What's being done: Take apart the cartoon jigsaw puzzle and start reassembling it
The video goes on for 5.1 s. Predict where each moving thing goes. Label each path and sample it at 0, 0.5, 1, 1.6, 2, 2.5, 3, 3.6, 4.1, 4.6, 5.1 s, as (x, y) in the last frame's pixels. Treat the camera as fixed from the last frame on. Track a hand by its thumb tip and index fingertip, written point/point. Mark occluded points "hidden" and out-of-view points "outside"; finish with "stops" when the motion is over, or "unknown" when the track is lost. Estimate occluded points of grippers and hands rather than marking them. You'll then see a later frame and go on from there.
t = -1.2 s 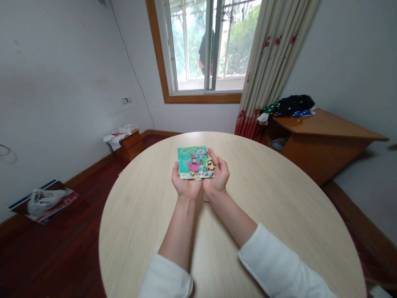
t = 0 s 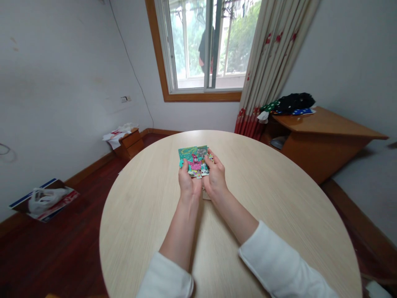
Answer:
cartoon jigsaw puzzle pieces: (195, 161) (196, 160) (196, 157) (196, 159) (196, 158) (198, 158) (200, 158) (200, 155) (201, 156) (197, 159) (212, 195)
left hand: (186, 158)/(190, 149) (187, 157)/(187, 148) (195, 156)/(191, 154) (188, 150)/(192, 152) (184, 151)/(191, 151) (193, 152)/(192, 153) (195, 153)/(192, 154) (196, 154)/(191, 152) (196, 153)/(192, 151) (193, 153)/(194, 153) (192, 154)/(195, 155)

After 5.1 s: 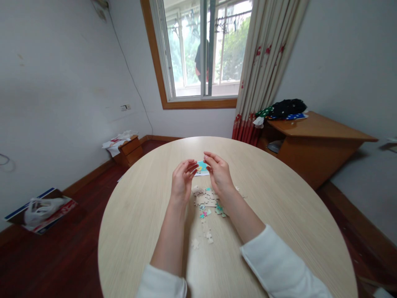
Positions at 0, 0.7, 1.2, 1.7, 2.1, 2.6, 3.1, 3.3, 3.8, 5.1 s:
left hand: (189, 161)/(192, 162) (189, 162)/(191, 162) (187, 162)/(183, 173) (181, 196)/(175, 187) (207, 207)/(203, 192) (200, 198)/(204, 196) (198, 195)/(200, 185) (198, 204)/(199, 188) (201, 203)/(204, 201) (197, 198)/(201, 197)
right hand: (204, 156)/(204, 153) (204, 156)/(205, 153) (203, 157)/(202, 155) (239, 188)/(242, 179) (213, 204)/(213, 190) (209, 197)/(203, 195) (214, 191)/(205, 185) (207, 205)/(201, 191) (207, 201)/(202, 202) (212, 196)/(206, 192)

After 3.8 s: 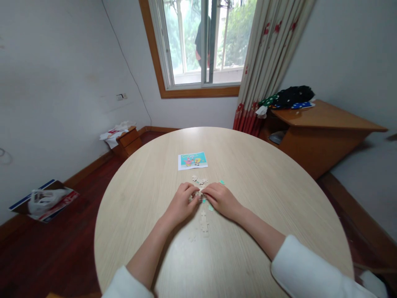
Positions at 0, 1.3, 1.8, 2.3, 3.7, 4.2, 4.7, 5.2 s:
left hand: (198, 196)/(201, 194) (194, 191)/(199, 190) (199, 195)/(200, 187) (200, 196)/(201, 195) (198, 194)/(198, 199) stops
right hand: (205, 194)/(200, 195) (210, 189)/(204, 185) (210, 189)/(202, 185) (208, 192)/(200, 190) (206, 195)/(207, 199) (206, 193)/(208, 196) (206, 195)/(207, 200) (204, 197)/(207, 203)

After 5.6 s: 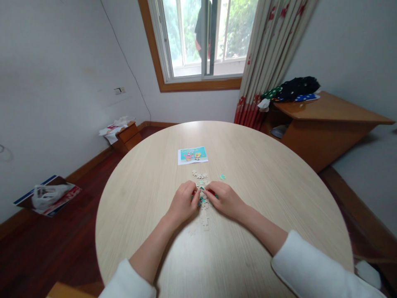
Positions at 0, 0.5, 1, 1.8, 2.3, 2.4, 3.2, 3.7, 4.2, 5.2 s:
left hand: (198, 189)/(196, 197) (195, 186)/(195, 192) (191, 187)/(195, 188) (192, 191)/(199, 190) (190, 187)/(196, 188) (190, 188)/(196, 189) (202, 195)/(205, 192) (197, 188)/(199, 188) (201, 206)/(201, 196) (195, 190)/(198, 185)
right hand: (204, 191)/(205, 196) (206, 190)/(203, 194) (208, 189)/(202, 180) (213, 185)/(204, 186) (215, 187)/(215, 185) (214, 193)/(215, 190) (207, 192)/(204, 190) (210, 186)/(203, 185) (209, 205)/(205, 190) (214, 183)/(208, 184)

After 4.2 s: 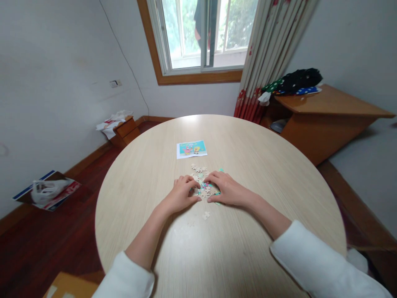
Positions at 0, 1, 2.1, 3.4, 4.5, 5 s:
left hand: (199, 198)/(200, 189) (194, 183)/(197, 178) (208, 187)/(203, 182) (197, 181)/(198, 184) (190, 185)/(196, 187) (192, 183)/(194, 185)
right hand: (208, 197)/(204, 183) (213, 176)/(207, 177) (203, 185)/(203, 192) (205, 179)/(210, 187) (216, 173)/(210, 172) (216, 171)/(211, 166)

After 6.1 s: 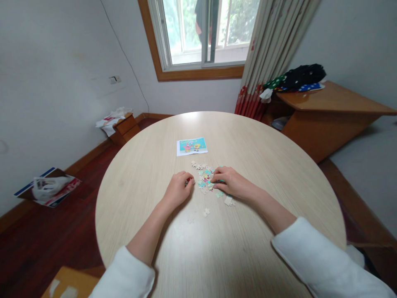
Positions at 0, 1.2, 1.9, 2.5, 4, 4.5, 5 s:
cartoon jigsaw puzzle pieces: (207, 180) (204, 183) (207, 181) (207, 181) (202, 182) (202, 182) (197, 179)
left hand: (192, 180)/(194, 183) (199, 182)/(196, 189) (190, 178)/(187, 184) (187, 174)/(184, 181) (182, 171)/(185, 167) (184, 171)/(186, 165) (187, 174)/(190, 172)
right hand: (213, 186)/(210, 185) (202, 186)/(198, 181) (213, 167)/(210, 162) (216, 169)/(209, 166) (213, 173)/(206, 171) (214, 174)/(204, 170) (199, 185)/(196, 172)

